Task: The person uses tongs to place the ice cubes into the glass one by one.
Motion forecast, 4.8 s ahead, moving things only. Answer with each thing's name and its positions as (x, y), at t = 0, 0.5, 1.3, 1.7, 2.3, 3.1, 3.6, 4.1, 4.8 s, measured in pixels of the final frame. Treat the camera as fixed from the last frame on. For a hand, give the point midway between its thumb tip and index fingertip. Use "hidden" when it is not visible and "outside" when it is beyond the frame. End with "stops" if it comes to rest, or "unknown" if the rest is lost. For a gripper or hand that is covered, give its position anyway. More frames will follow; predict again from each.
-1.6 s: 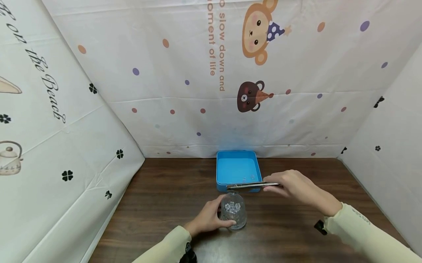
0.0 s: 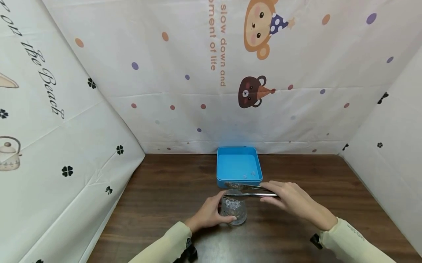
metal tongs: (256, 191) (256, 184) (261, 155) (261, 158) (259, 166) (259, 168) (260, 169) (259, 165) (257, 151)
right hand: (262, 195) (264, 188) (270, 159) (269, 161) (266, 171) (267, 174) (268, 174) (269, 171) (266, 155)

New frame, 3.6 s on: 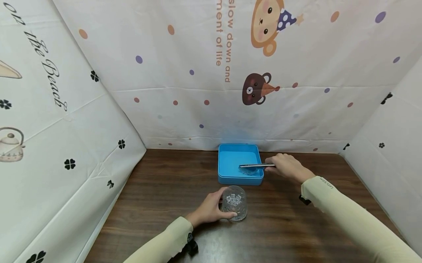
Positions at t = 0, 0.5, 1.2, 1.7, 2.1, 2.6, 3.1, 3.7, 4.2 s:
metal tongs: (261, 166) (261, 162) (259, 148) (258, 148) (256, 155) (256, 174) (257, 183) stops
right hand: (270, 171) (270, 168) (269, 153) (268, 154) (266, 161) (267, 180) (268, 190) stops

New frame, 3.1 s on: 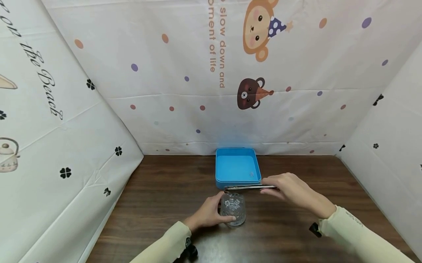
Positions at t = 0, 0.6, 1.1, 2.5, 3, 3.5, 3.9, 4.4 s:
metal tongs: (254, 187) (254, 188) (255, 188) (259, 161) (262, 155) (263, 157) (258, 162) (258, 168)
right hand: (265, 194) (264, 193) (263, 192) (267, 165) (269, 158) (271, 160) (264, 167) (263, 176)

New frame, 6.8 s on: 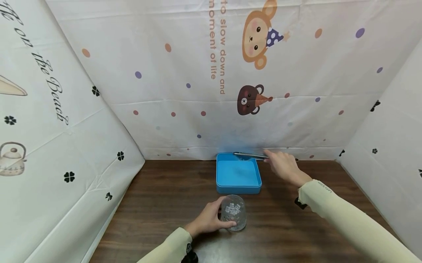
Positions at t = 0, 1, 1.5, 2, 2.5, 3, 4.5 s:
metal tongs: (258, 156) (260, 156) (260, 157) (262, 158) (261, 174) (261, 187) (291, 173)
right hand: (266, 158) (267, 158) (267, 160) (270, 162) (271, 177) (269, 190) (300, 176)

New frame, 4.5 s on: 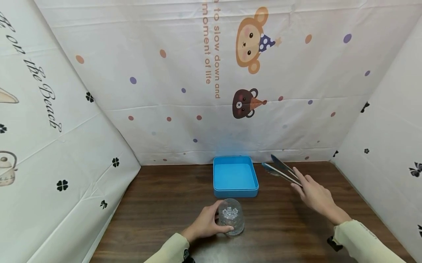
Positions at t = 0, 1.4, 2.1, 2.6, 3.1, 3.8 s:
metal tongs: (288, 175) (303, 181) (303, 181) (305, 186) stops
clear drinking glass: (231, 217) (231, 217) (231, 217) (227, 216) (203, 205) (185, 178)
left hand: (233, 216) (232, 216) (233, 216) (230, 217) (205, 205) (183, 178)
right hand: (296, 177) (306, 185) (305, 184) (303, 180) (299, 176) (295, 180)

